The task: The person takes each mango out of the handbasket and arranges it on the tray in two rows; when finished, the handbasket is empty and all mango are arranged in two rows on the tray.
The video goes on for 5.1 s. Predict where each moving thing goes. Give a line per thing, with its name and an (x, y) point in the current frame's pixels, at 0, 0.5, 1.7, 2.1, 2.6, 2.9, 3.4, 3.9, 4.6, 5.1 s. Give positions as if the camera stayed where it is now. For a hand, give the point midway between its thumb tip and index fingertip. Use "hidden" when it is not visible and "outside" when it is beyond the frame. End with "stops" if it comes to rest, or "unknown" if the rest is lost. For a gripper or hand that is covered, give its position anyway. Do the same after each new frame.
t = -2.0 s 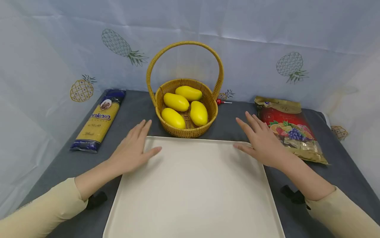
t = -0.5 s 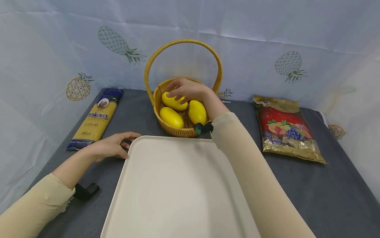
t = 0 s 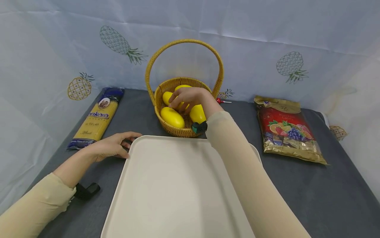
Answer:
yellow mango: (172, 118) (173, 118) (173, 102) (160, 124) (146, 162) (143, 159) (149, 156) (153, 154) (149, 153) (150, 153)
right hand: (168, 104) (165, 111) (167, 90) (152, 114) (138, 152) (138, 150) (144, 146) (147, 143) (147, 141) (152, 135)

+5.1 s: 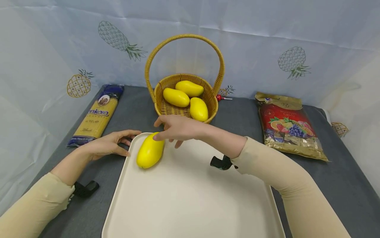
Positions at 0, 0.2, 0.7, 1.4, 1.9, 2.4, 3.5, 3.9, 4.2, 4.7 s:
yellow mango: (199, 110) (199, 110) (199, 110) (199, 110) (199, 110) (195, 110) (189, 94) (181, 104) (180, 124) (178, 144)
right hand: (152, 133) (157, 117) (172, 79) (190, 83) (191, 96) (188, 103) (184, 81) (175, 92) (173, 112) (172, 135)

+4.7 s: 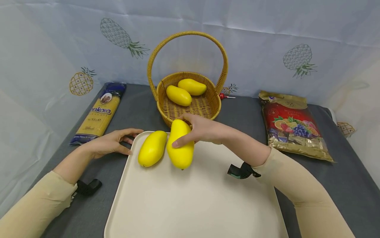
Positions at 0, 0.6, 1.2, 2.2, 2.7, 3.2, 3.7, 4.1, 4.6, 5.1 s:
yellow mango: (180, 145) (186, 156) (177, 155) (174, 151) stops
right hand: (174, 135) (180, 146) (174, 144) (172, 145) (181, 143) (180, 133) (177, 96) (178, 75) (178, 75) (175, 87)

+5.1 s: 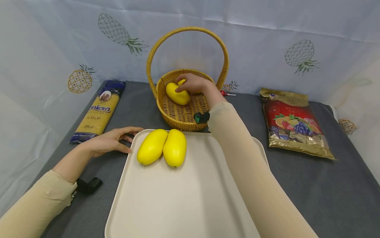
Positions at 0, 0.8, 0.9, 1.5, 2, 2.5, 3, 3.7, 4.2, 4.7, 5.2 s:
yellow mango: (178, 94) (183, 98) (183, 98) (181, 85) (173, 90) (155, 143) (150, 188) (144, 198) (132, 203) (135, 203) (135, 203)
right hand: (174, 85) (177, 98) (177, 98) (174, 76) (165, 82) (144, 135) (137, 179) (135, 187) (137, 189) (139, 184) (145, 176)

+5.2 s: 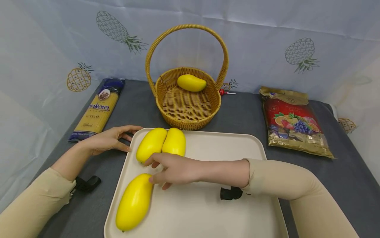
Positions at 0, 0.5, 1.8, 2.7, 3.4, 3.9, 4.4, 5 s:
yellow mango: (192, 83) (192, 83) (192, 83) (185, 89) (185, 91) (182, 80) (177, 83) (173, 149)
right hand: (144, 175) (155, 119) (192, 66) (185, 83) (185, 89) (183, 78) (181, 81) (174, 142)

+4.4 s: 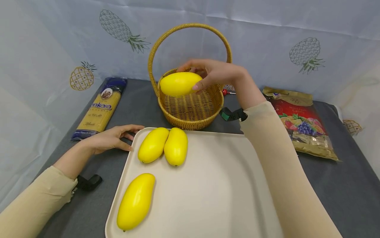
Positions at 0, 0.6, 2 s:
yellow mango: (181, 84) (175, 150) (171, 202)
right hand: (184, 81) (177, 143) (169, 198)

